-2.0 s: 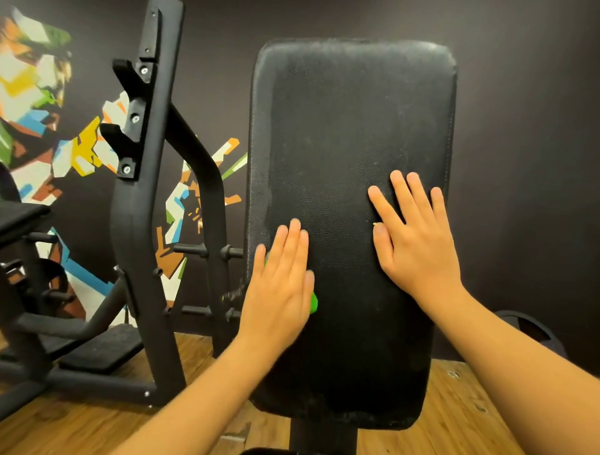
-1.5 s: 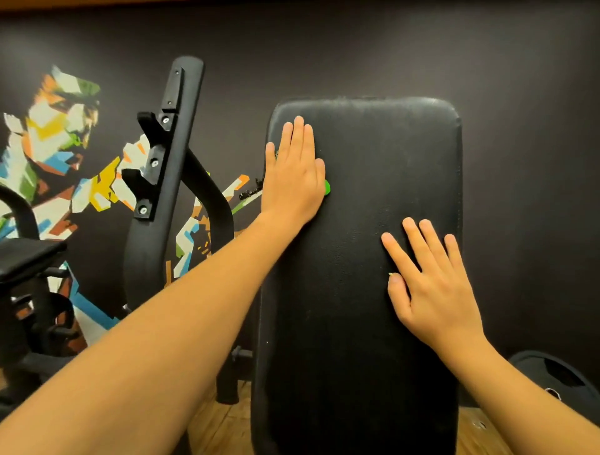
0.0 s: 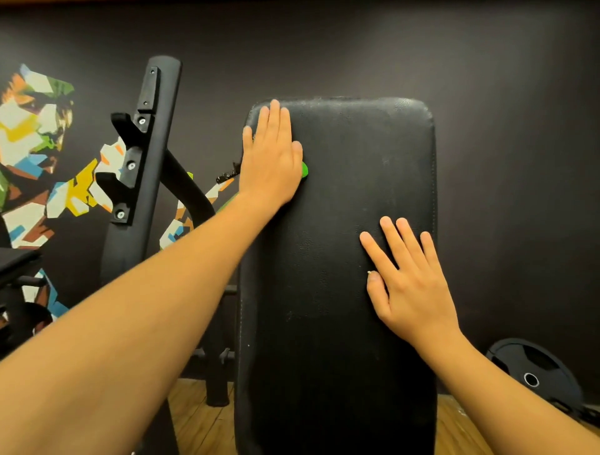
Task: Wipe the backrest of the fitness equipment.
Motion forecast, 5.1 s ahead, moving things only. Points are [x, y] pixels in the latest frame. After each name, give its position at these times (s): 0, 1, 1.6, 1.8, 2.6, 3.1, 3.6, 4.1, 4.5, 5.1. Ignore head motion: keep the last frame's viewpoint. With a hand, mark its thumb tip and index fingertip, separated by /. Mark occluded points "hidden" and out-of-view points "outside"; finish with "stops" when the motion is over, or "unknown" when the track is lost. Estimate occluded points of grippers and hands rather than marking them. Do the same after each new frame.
green cloth with black trim: [304, 170] [311, 259] [311, 359] [314, 357] [315, 448] [300, 230] [290, 155] [285, 179] [282, 198] [284, 270]
left hand: [289, 143]/[277, 112] [300, 229]/[289, 194] [300, 324]/[289, 283] [301, 324]/[288, 284] [308, 409]/[298, 362] [282, 200]/[268, 169] [274, 131]/[258, 100] [269, 153]/[257, 122] [265, 170]/[253, 139] [274, 246]/[259, 212]

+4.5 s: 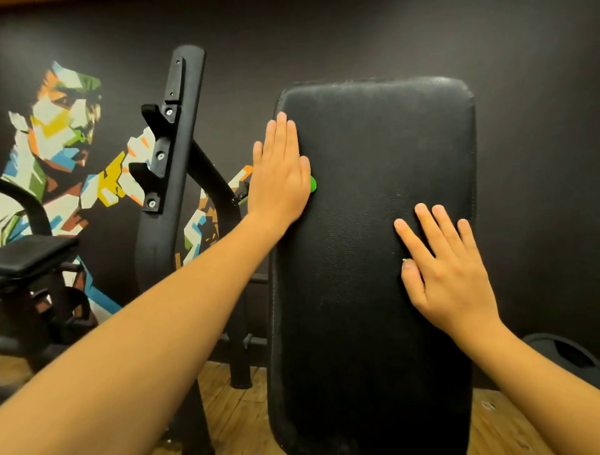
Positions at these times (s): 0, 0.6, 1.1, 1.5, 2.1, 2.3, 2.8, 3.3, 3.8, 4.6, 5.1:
green cloth with black trim: [312, 185] [315, 257] [286, 241] [285, 268] [290, 337] [305, 366] [286, 355] [277, 330] [201, 67] outside hidden
left hand: [296, 157]/[284, 126] [305, 233]/[290, 199] [309, 254]/[293, 217] [311, 282]/[293, 245] [319, 355]/[297, 309] [302, 364]/[293, 310] [302, 368]/[272, 311] [286, 333]/[270, 290] [193, 56]/[186, 55] unknown
right hand: [410, 256]/[406, 217] [411, 257]/[406, 218] [411, 256]/[407, 218] [412, 256]/[407, 218] [411, 256]/[407, 218] [407, 263]/[403, 222] [351, 330]/[344, 295] [297, 340]/[287, 301] [225, 92]/[193, 56] outside unknown

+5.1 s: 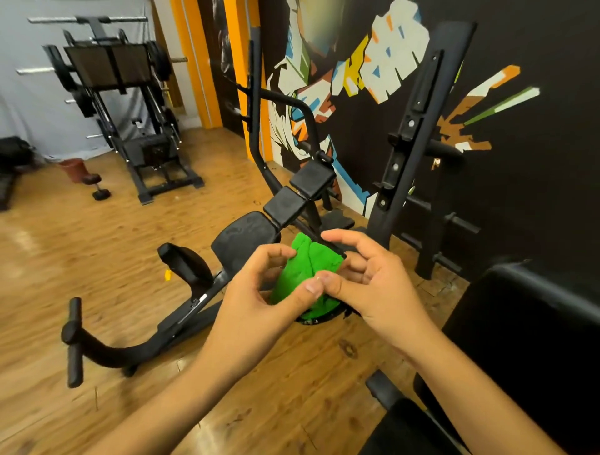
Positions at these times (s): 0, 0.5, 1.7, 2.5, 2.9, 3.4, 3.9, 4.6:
green cloth with black trim: [309, 274] [316, 308] [279, 320] [253, 301] [155, 263] [28, 258] outside outside
left hand: [321, 285]/[303, 258] [293, 295]/[297, 292] [235, 282]/[239, 258] [239, 313]/[240, 276] [147, 268]/[141, 242] [10, 263]/[8, 249] outside outside
right hand: [318, 278]/[322, 234] [318, 301]/[319, 241] [303, 333]/[303, 246] [265, 304]/[257, 261] [165, 269]/[155, 243] [81, 234]/[73, 221] outside outside

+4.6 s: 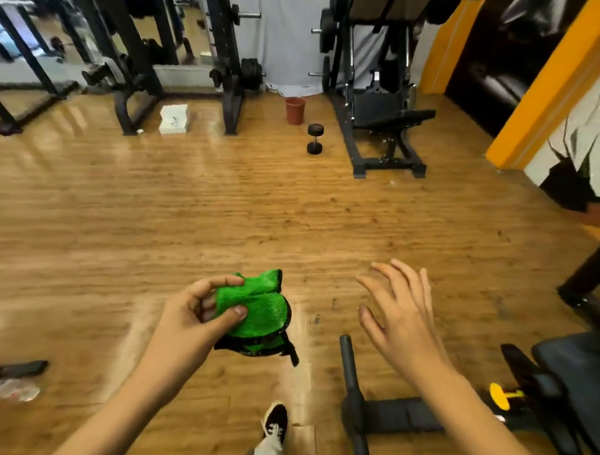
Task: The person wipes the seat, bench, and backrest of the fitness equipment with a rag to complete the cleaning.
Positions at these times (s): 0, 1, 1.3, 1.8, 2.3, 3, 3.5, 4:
green cloth with black trim: [255, 314] [249, 70] [265, 48] [270, 26] [281, 20] [285, 35] [292, 79] [294, 101]
left hand: [241, 310]/[242, 284] [244, 68]/[247, 61] [262, 48]/[264, 41] [268, 25]/[269, 20] [279, 20]/[281, 16] [284, 35]/[285, 32] [290, 80]/[291, 77] [292, 102]/[294, 99]
right hand: [364, 307]/[361, 276] [279, 82]/[283, 73] [291, 59]/[293, 51] [293, 32]/[296, 26] [297, 26]/[298, 21] [295, 33]/[296, 30] [296, 75]/[296, 72] [296, 101]/[297, 99]

